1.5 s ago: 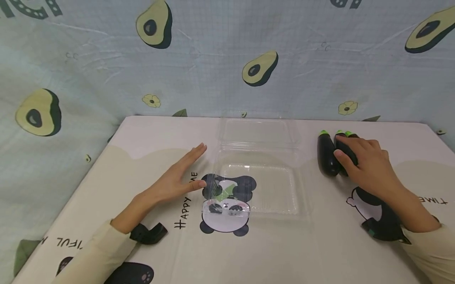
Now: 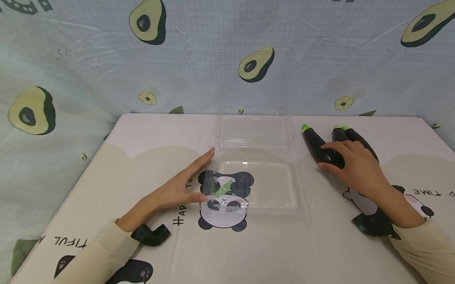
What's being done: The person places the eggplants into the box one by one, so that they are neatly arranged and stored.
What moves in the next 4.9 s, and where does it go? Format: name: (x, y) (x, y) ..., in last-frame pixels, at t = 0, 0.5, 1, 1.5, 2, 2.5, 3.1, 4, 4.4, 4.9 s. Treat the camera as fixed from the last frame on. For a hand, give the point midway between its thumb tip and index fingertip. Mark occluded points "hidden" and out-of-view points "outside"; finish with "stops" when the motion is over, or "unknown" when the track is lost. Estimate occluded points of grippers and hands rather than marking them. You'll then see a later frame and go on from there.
dark purple eggplant with green stem: (318, 147) (316, 150) (318, 149) (323, 142) (328, 133) (316, 130) (297, 129) (269, 140) (261, 144) (256, 148)
right hand: (319, 159) (321, 157) (321, 153) (326, 147) (332, 140) (323, 137) (307, 138) (282, 145) (275, 147) (269, 149)

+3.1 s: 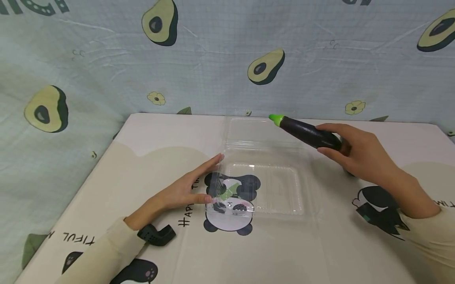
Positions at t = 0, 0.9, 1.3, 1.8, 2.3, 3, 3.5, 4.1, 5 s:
dark purple eggplant with green stem: (306, 133) (277, 144) (269, 147) (264, 151) (260, 160) (260, 162) stops
right hand: (316, 142) (291, 149) (283, 151) (277, 153) (271, 160) (271, 163) (270, 165) stops

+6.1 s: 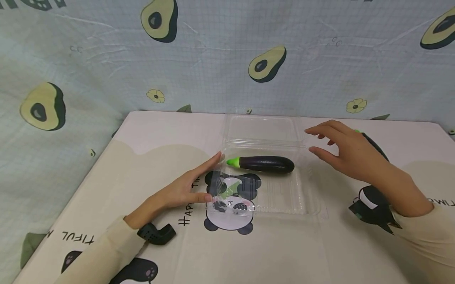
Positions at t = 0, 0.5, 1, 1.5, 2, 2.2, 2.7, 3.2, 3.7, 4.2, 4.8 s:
dark purple eggplant with green stem: (352, 151) (352, 151) (352, 151) (352, 151) (350, 152) (349, 151) (343, 149) (340, 149) stops
right hand: (307, 143) (331, 141) (348, 144) (351, 149) (347, 152) (345, 153) (343, 154) (341, 156) stops

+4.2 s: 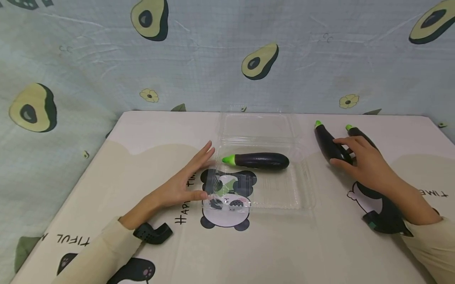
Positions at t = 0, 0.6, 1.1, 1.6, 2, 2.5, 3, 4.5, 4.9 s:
dark purple eggplant with green stem: (331, 145) (331, 145) (329, 141) (329, 130) (323, 126) (310, 126) (298, 131) (261, 165) (261, 170)
right hand: (330, 152) (332, 151) (333, 150) (334, 139) (330, 137) (320, 137) (307, 141) (273, 171) (271, 176)

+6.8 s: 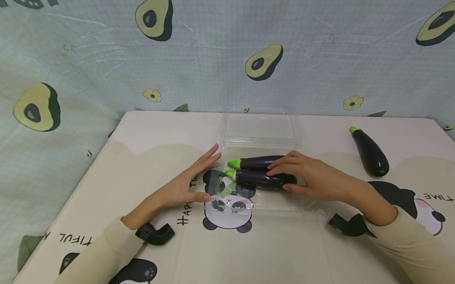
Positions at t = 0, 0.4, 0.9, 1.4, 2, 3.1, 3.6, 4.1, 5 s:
right hand: (274, 182) (273, 181) (284, 166) (315, 157) (344, 151) (372, 144) (371, 146) (367, 150) (364, 154)

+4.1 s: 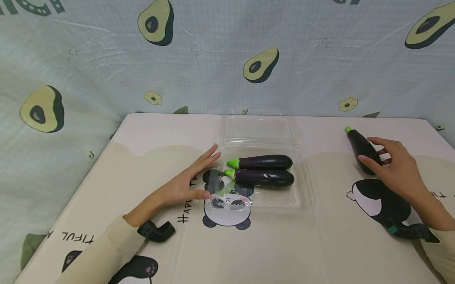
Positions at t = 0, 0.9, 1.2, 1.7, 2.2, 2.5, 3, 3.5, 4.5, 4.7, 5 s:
dark purple eggplant with green stem: (363, 150) (363, 149) (362, 148) (362, 148) (360, 148) (360, 144) (355, 139) (332, 133) (297, 141) (289, 146) (280, 158)
right hand: (362, 149) (359, 153) (360, 152) (362, 152) (364, 151) (364, 149) (356, 144) (335, 140) (302, 151) (295, 155) (285, 167)

